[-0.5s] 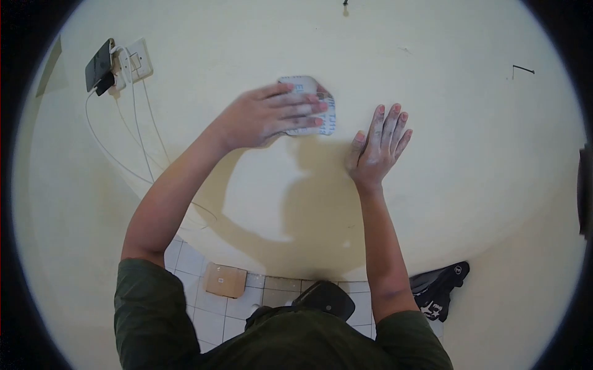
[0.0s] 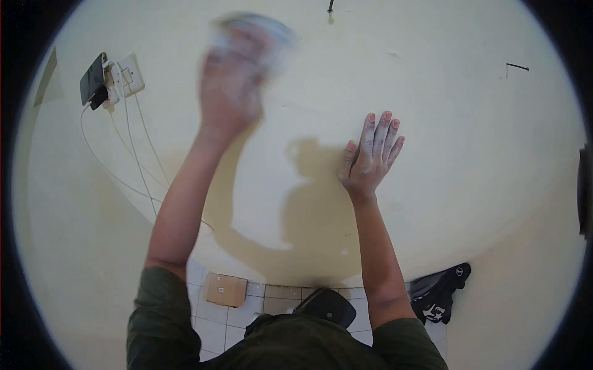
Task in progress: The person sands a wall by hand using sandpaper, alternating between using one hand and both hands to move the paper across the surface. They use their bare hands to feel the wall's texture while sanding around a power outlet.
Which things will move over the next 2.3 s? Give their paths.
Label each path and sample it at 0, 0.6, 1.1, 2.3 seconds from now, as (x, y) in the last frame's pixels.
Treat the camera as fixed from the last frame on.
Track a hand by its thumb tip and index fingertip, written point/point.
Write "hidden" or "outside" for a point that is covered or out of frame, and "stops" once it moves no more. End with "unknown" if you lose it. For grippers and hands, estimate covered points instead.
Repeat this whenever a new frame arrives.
folded sandpaper sheet: (254, 42) (314, 68) (238, 49) (255, 117)
left hand: (249, 75)/(266, 44) (300, 101)/(333, 78) (244, 82)/(251, 47) (245, 130)/(234, 103)

